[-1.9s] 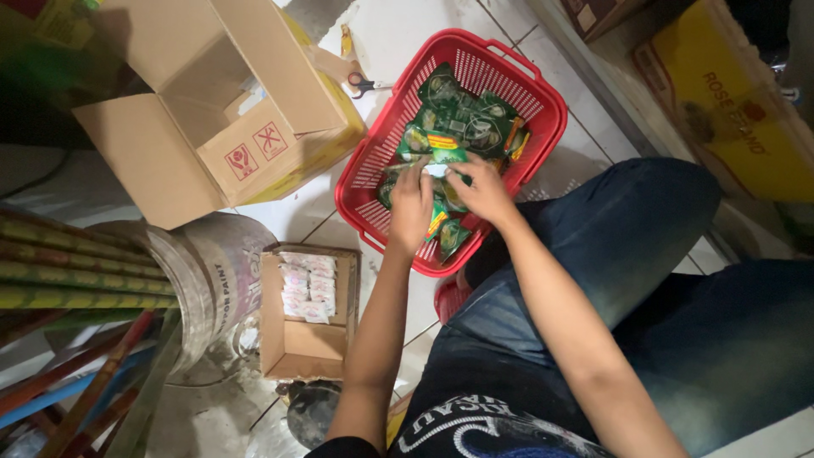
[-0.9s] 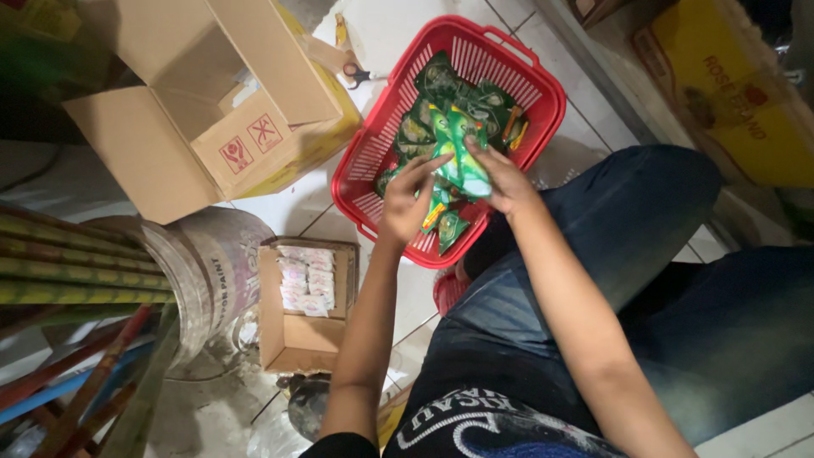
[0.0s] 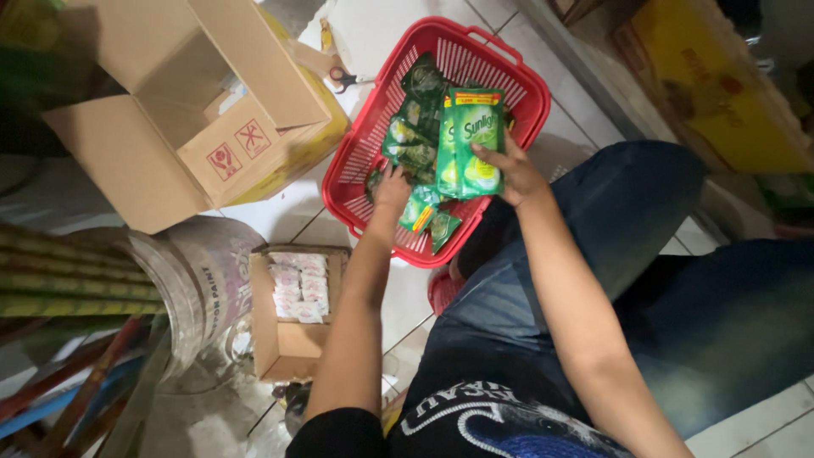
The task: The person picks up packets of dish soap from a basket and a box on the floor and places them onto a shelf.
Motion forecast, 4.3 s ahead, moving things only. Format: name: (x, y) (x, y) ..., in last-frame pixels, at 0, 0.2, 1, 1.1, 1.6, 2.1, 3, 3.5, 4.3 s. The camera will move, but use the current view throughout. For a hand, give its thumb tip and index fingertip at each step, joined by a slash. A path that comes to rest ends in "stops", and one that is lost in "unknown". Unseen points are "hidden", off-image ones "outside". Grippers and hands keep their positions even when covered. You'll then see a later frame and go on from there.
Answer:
green Sunlight dish soap pouch: (478, 142) (495, 146) outside hidden hidden hidden hidden hidden hidden
green Sunlight dish soap pouch: (448, 145) (456, 141) (773, 243) outside hidden hidden hidden hidden hidden
green Sunlight dish soap pouch: (417, 210) (416, 200) (657, 168) (746, 192) outside outside outside outside outside
left hand: (402, 192)/(402, 189) (403, 185)/(408, 185) (685, 210)/(680, 159) (772, 248)/(782, 181) outside outside outside outside outside
right hand: (475, 151)/(480, 119) (488, 146)/(481, 124) (779, 204)/outside outside unknown

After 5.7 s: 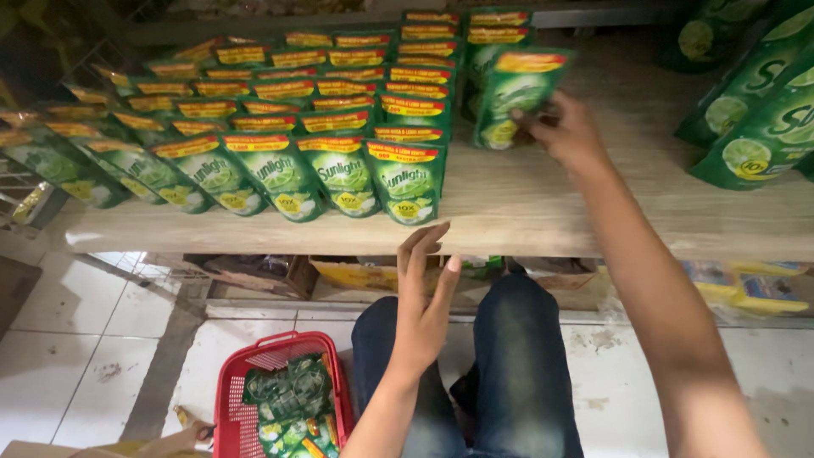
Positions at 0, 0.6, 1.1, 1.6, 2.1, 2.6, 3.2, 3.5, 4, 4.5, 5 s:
green Sunlight dish soap pouch: (518, 98) (498, 91) (479, 109) stops
green Sunlight dish soap pouch: hidden hidden hidden hidden hidden hidden hidden (296, 445) (297, 405) (318, 405) (322, 395)
green Sunlight dish soap pouch: hidden hidden hidden hidden hidden (319, 423) (324, 385) (321, 380) (290, 377) (313, 361) (323, 352)
left hand: (458, 261)/(446, 225) (458, 282)/(456, 255) (431, 298)/(427, 273) outside/(290, 455) (310, 423)/(283, 422) (320, 450)/(312, 440) (334, 418)/(319, 420) (297, 443)/(291, 442) (313, 442)/(295, 437) (302, 439)/(304, 434) (305, 422)/(296, 384)
right hand: (510, 116)/(517, 103) (484, 130)/(507, 104) (513, 141)/(535, 108) (316, 415)/(311, 401) (335, 427)/(325, 406) (323, 401)/(327, 410) (326, 393)/(327, 378) (324, 399)/(323, 379) (318, 413)/(317, 385) (330, 407)/(331, 383) (335, 399)/(339, 375)

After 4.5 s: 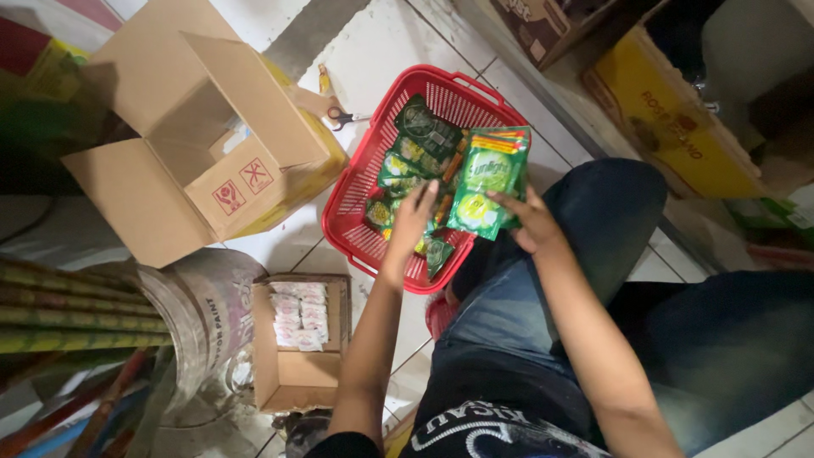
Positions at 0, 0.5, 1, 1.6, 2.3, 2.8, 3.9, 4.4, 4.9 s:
green Sunlight dish soap pouch: (487, 186) (487, 173) (491, 169) (558, 209) outside hidden outside hidden hidden
green Sunlight dish soap pouch: (509, 137) (515, 133) (521, 131) (591, 150) outside outside outside outside outside
green Sunlight dish soap pouch: hidden (417, 121) (428, 133) (504, 202) outside outside outside outside outside
left hand: (435, 191)/(434, 186) (419, 165)/(439, 127) (404, 158)/(412, 138) (476, 164)/(475, 157) outside outside outside outside outside
right hand: (492, 197)/(499, 172) (493, 189)/(505, 167) (496, 186)/(507, 166) (556, 217)/(562, 167) outside outside outside outside outside

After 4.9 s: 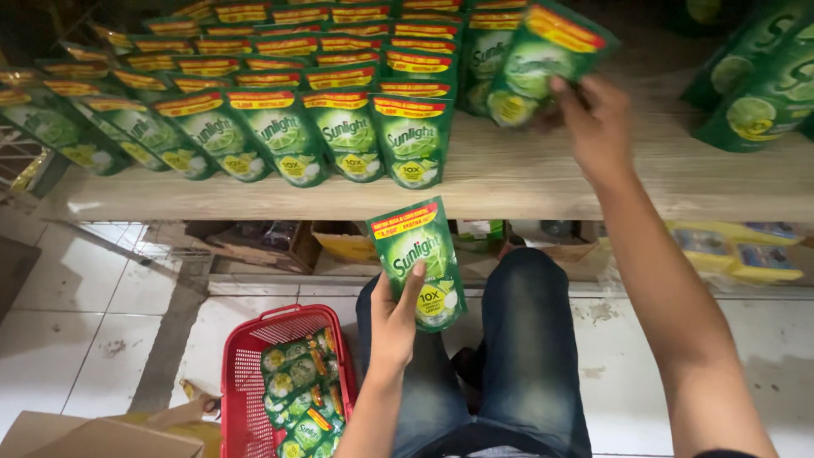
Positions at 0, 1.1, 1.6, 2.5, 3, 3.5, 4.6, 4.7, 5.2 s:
green Sunlight dish soap pouch: (544, 66) (495, 101) (481, 174) (488, 279) (522, 200) (533, 191) (564, 215) (569, 201) (534, 95)
green Sunlight dish soap pouch: (418, 265) (447, 236) (591, 91) (494, 84) (484, 92) stops
left hand: (418, 268)/(425, 255) (450, 238)/(454, 221) (494, 212)/(505, 166) (458, 259)/(480, 236) (496, 209)/(460, 146) (496, 248)/(497, 221) (506, 259)/(503, 250) (499, 257)/(500, 250) (487, 212)/(491, 186)
right hand: (553, 83)/(545, 85) (483, 209)/(478, 191) (583, 111)/(577, 110) (501, 111)/(513, 99) (543, 206)/(528, 206) (536, 262)/(538, 197) (580, 222)/(563, 215) (580, 217)/(567, 219) (534, 117)/(532, 119)

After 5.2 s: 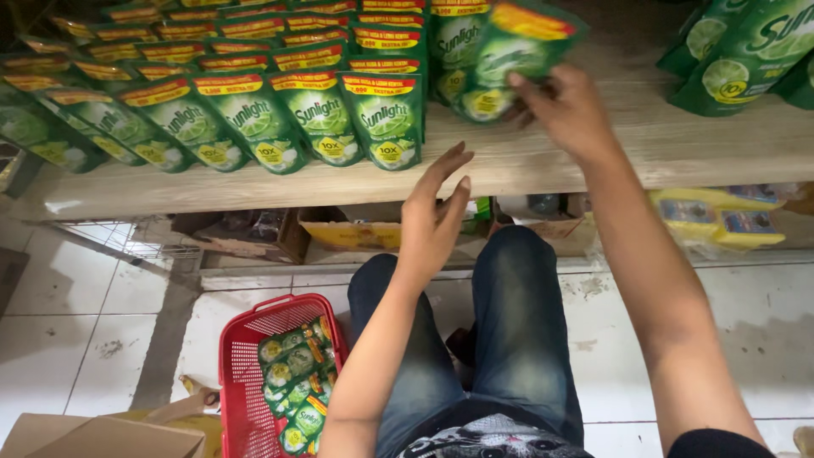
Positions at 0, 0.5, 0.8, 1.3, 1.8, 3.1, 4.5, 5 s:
green Sunlight dish soap pouch: (513, 60) (469, 58) (466, 57) hidden hidden hidden hidden hidden
green Sunlight dish soap pouch: hidden hidden hidden hidden hidden (312, 350) (305, 306) (325, 282)
green Sunlight dish soap pouch: hidden hidden hidden hidden hidden (299, 370) (260, 308) (279, 277)
left hand: (465, 179)/(469, 152) (464, 180)/(467, 155) (489, 154)/(480, 110) (367, 254)/(365, 232) (283, 384)/(269, 376) (283, 378)/(271, 364) (269, 347)/(233, 319) (241, 354)/(228, 326)
right hand: (512, 81)/(511, 84) (469, 98)/(483, 96) (472, 96)/(489, 99) (415, 178)/(420, 167) (315, 355)/(307, 334) (306, 348)/(309, 332) (288, 327)/(286, 274) (310, 308)/(309, 247)

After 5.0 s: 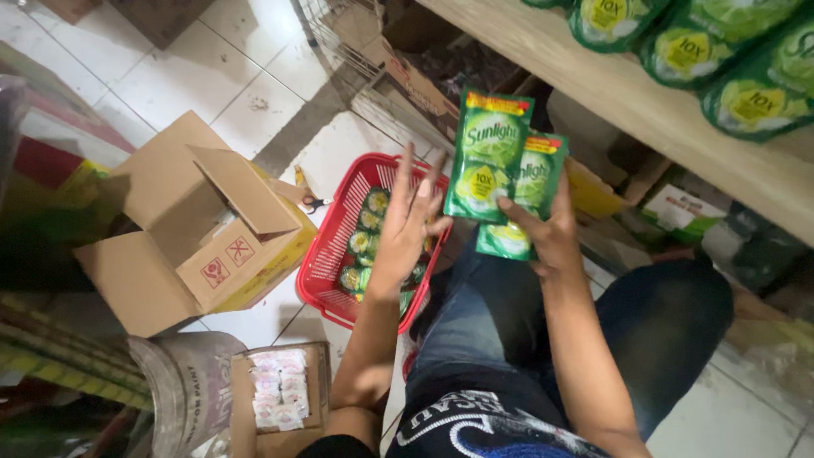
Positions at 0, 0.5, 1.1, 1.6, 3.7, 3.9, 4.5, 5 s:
green Sunlight dish soap pouch: (528, 193) (555, 216) outside outside hidden hidden hidden hidden
green Sunlight dish soap pouch: (488, 155) (469, 179) (664, 182) (753, 195) hidden hidden hidden hidden
left hand: (423, 194)/(415, 161) (482, 233)/(465, 176) (657, 236)/(657, 170) (742, 239)/(749, 179) (555, 182)/(597, 179) (459, 220)/(476, 213) (395, 277)/(389, 261) (401, 263)/(398, 256)
right hand: (501, 204)/(537, 151) (555, 213)/(564, 178) outside outside outside unknown

